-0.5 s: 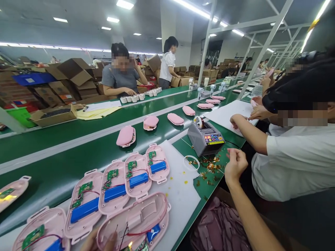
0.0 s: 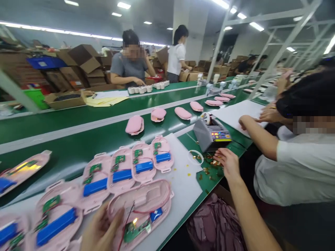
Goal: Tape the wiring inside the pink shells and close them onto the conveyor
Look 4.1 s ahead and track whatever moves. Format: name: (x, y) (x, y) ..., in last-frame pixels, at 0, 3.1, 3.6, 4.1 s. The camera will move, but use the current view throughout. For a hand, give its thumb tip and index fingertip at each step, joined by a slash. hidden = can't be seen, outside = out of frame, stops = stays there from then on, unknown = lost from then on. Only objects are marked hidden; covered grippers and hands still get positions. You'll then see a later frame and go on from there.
right hand: (222, 150)/(222, 152) (259, 123)/(248, 126) unknown

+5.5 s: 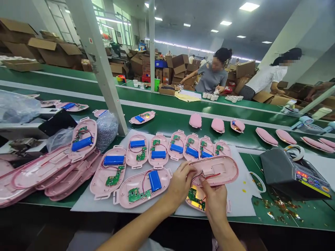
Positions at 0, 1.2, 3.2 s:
pink shell lid with wires: (212, 171) (204, 170) (208, 177)
left hand: (193, 172)/(197, 174) (202, 175)/(202, 168) (200, 173)/(195, 168)
right hand: (201, 176)/(204, 170) (201, 169)/(199, 162) (264, 186)/(268, 182)

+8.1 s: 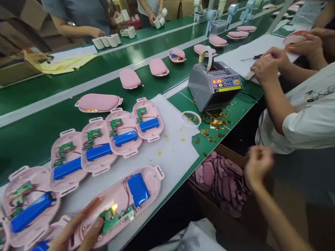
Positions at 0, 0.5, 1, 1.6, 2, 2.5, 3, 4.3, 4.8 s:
pink shell base with battery: hidden (133, 207) (125, 200) (120, 218) (123, 213) stops
pink shell lid with wires: hidden hidden hidden (137, 152) (120, 174) (135, 170) (132, 169) hidden hidden
small piece of amber tape: hidden hidden hidden hidden hidden hidden hidden (227, 81) (212, 105)

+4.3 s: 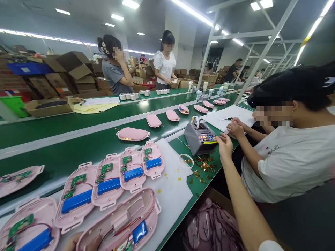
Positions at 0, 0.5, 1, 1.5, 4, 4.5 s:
pink shell lid with wires: hidden hidden (125, 221) (131, 214) (128, 141) (128, 141)
small piece of amber tape: (215, 138) (207, 153) (194, 176) hidden hidden hidden
right hand: (218, 136)/(220, 134) (217, 145)/(215, 148) (193, 172)/(194, 175) (108, 237)/(109, 244) (221, 215)/(220, 221) unknown

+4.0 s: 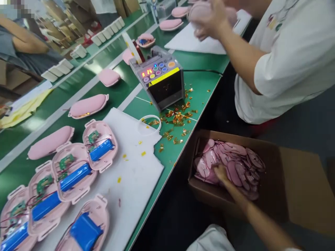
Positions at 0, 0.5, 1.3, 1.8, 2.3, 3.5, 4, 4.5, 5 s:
pink shell lid with wires: hidden hidden outside outside outside (75, 237) (77, 237) (78, 238) outside
small piece of amber tape: hidden hidden hidden hidden hidden (154, 74) (156, 106) (158, 135) outside

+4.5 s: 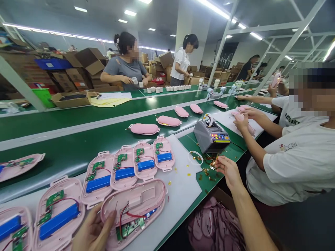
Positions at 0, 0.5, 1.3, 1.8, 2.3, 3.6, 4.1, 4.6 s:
pink shell base with battery: (135, 227) (135, 227) (135, 227) outside (140, 198) hidden hidden hidden
pink shell lid with wires: (133, 202) (140, 207) (147, 203) (143, 230) (144, 186) (130, 140) stops
pink shell base with battery: (18, 167) (18, 167) (18, 167) (18, 167) (9, 182) (136, 250) (144, 246) (143, 226)
small piece of amber tape: (214, 163) (122, 219) (124, 214) hidden hidden hidden hidden hidden
left hand: (118, 211)/(112, 204) (120, 223)/(124, 201) (120, 227)/(124, 204) outside/(131, 244) (49, 169)/(56, 160) (129, 244)/(138, 220) (120, 232)/(124, 229) (128, 221)/(120, 220)
right hand: (217, 157)/(217, 159) (130, 205)/(128, 211) (128, 202)/(135, 191) (139, 243)/(134, 234) (139, 198)/(134, 175) unknown

